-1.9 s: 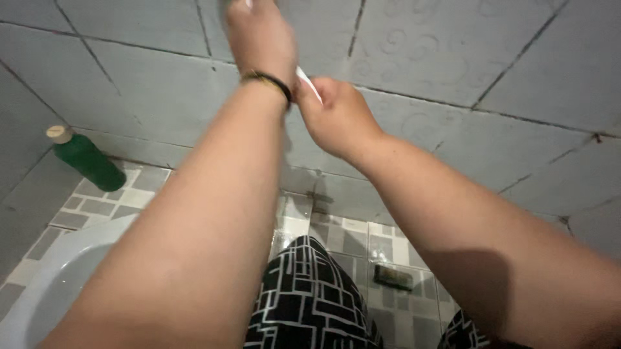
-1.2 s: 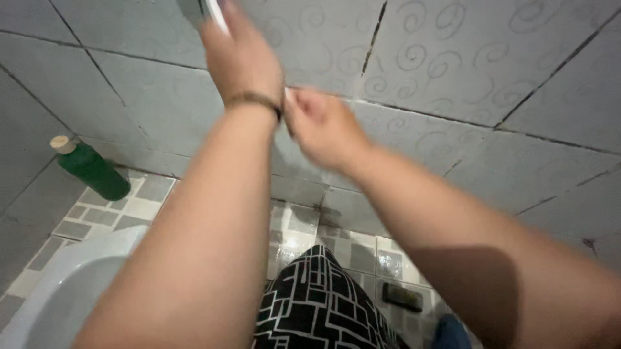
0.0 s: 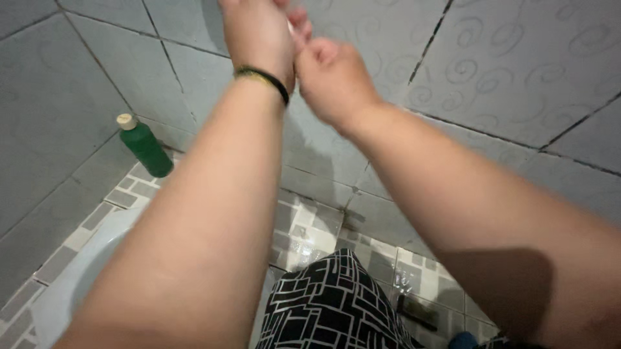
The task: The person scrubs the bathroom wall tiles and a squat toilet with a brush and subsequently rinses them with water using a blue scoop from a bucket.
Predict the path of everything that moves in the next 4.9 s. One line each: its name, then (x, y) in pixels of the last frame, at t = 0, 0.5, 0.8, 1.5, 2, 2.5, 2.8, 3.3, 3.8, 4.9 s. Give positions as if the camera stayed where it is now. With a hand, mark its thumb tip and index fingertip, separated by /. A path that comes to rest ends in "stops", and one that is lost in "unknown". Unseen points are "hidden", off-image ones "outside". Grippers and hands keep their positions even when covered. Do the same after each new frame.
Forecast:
white scrub brush with dark bristles: (289, 27) (192, 16) (203, 78) (209, 104) (212, 45) (257, 17) (287, 50) (325, 87) (382, 81) (332, 148)
left hand: outside (200, 3)/(217, 17) (208, 73)/(230, 82) (218, 104)/(236, 111) (221, 38)/(223, 50) (270, 1)/(271, 21) (307, 50)/(297, 60) (346, 92)/(327, 101) (399, 88)/(374, 94) (346, 150)/(334, 157)
right hand: (293, 39)/(296, 75) (257, 68)/(272, 98) (250, 120)/(262, 135) (253, 137)/(270, 146) (266, 106)/(282, 115) (314, 100)/(319, 109) (337, 132)/(336, 141) (358, 170)/(351, 172) (387, 168)/(375, 177) (356, 211)/(346, 212)

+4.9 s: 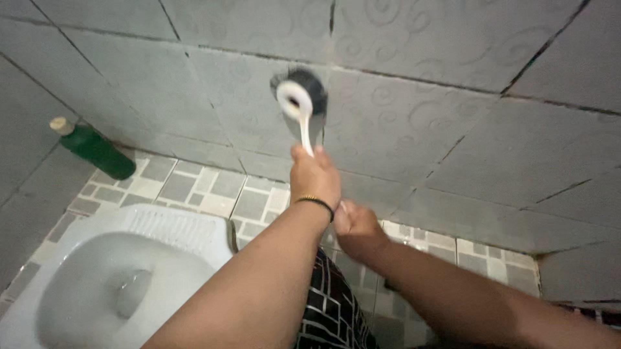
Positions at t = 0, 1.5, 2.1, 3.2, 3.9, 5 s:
white scrub brush with dark bristles: (307, 142) (250, 142) (263, 124) (361, 10) (370, 76) (449, 104)
left hand: (319, 143)/(309, 150) (261, 142)/(259, 151) (268, 112)/(273, 127) (370, 25)/(354, 9) (375, 107)/(359, 92) (452, 127)/(438, 106)
right hand: (338, 204)/(330, 206) (290, 176)/(304, 183) (314, 161)/(329, 168) (359, 107)/(363, 86) (341, 173)/(355, 151) (389, 181)/(398, 166)

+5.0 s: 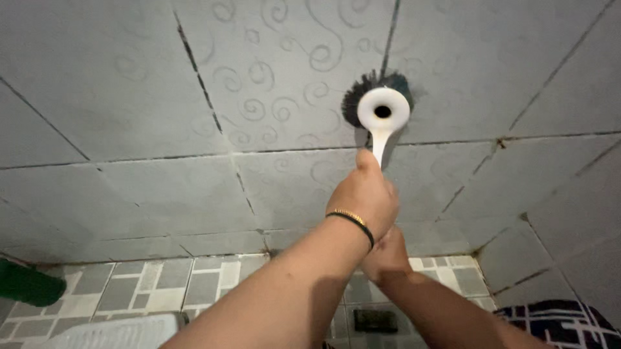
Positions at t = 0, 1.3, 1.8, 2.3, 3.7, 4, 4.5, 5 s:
white scrub brush with dark bristles: (377, 153) (323, 176) (286, 207) (284, 184) (292, 187) (230, 178) (250, 224) (252, 231)
left hand: (384, 172)/(369, 157) (329, 193)/(315, 183) (302, 223)/(285, 216) (298, 197)/(284, 196) (309, 195)/(297, 192) (243, 179)/(237, 180) (260, 225)/(255, 225) (265, 233)/(258, 234)
right hand: (345, 228)/(351, 213) (326, 238)/(323, 229) (305, 263)/(306, 265) (312, 239)/(314, 241) (332, 231)/(335, 231) (278, 209)/(295, 214) (290, 258)/(302, 263) (291, 262)/(305, 264)

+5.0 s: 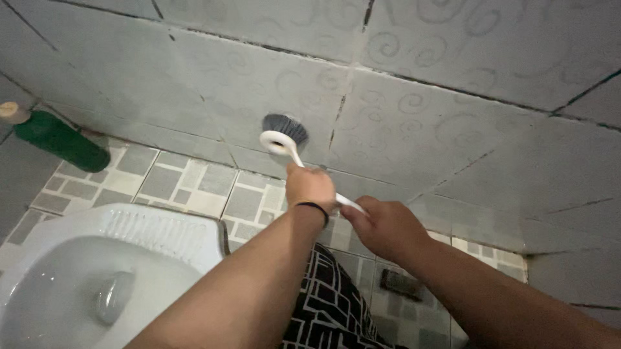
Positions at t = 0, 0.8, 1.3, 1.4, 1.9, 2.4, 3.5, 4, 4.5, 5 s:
white scrub brush with dark bristles: (301, 165) (357, 177) (339, 116) (387, 125) (339, 95) (345, 180) (286, 212) (161, 234) hidden hidden
left hand: (313, 169)/(304, 169) (362, 161)/(352, 165) (363, 117)/(339, 113) (406, 134)/(381, 127) (358, 97)/(350, 99) (370, 191)/(372, 207) (290, 210)/(298, 211) (166, 243)/(197, 234) unknown
right hand: (343, 208)/(355, 212) (402, 214)/(416, 221) (392, 173)/(401, 185) (436, 191)/(445, 214) (388, 150)/(401, 170) (377, 213)/(372, 230) (322, 220)/(327, 203) (164, 243)/(231, 199) unknown

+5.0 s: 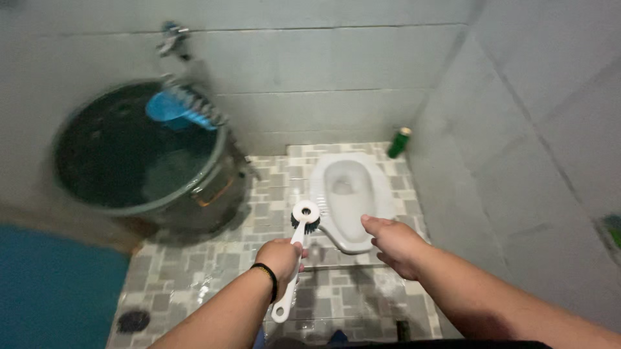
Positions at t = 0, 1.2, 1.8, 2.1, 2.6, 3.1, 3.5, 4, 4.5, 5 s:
white scrub brush with dark bristles: (297, 242) outside (6, 284) (22, 244) (42, 221) (58, 220) (61, 221) (65, 221) (59, 226) (49, 242)
blue plastic water scoop: (173, 111) (173, 111) (173, 111) (173, 111) (173, 111) (166, 98) (174, 101) (179, 102) (169, 107) (133, 125)
left hand: (297, 247)/(302, 243) (3, 308)/(14, 303) (8, 284)/(24, 280) (27, 243)/(35, 241) (46, 218)/(54, 217) (59, 219)/(69, 218) (64, 218)/(73, 217) (65, 219)/(77, 218) (59, 222)/(66, 228) (49, 240)/(66, 244)
right hand: (365, 218)/(367, 222) (69, 232)/(98, 226) (93, 161)/(125, 155) (99, 136)/(130, 131) (133, 120)/(159, 118) (150, 109)/(172, 102) (171, 117)/(194, 99) (180, 118)/(193, 113) (148, 120)/(155, 123) (123, 141)/(131, 137)

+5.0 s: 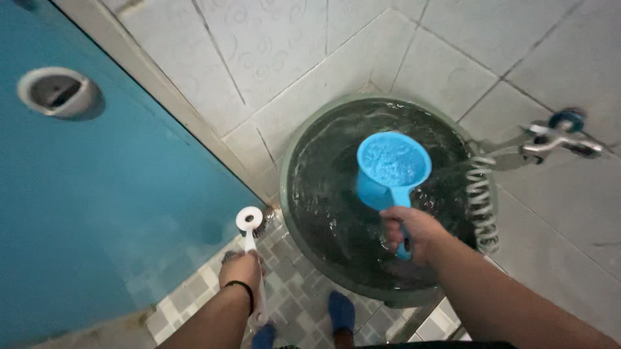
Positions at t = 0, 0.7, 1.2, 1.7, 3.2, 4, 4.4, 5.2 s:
white scrub brush with dark bristles: (250, 250) (234, 305) outside outside outside outside outside outside
blue plastic water scoop: (393, 174) (393, 302) outside outside outside hidden outside hidden
left hand: (253, 253)/(259, 260) (234, 319)/(231, 322) outside outside outside outside outside outside
right hand: (384, 214)/(397, 220) outside outside outside outside unknown

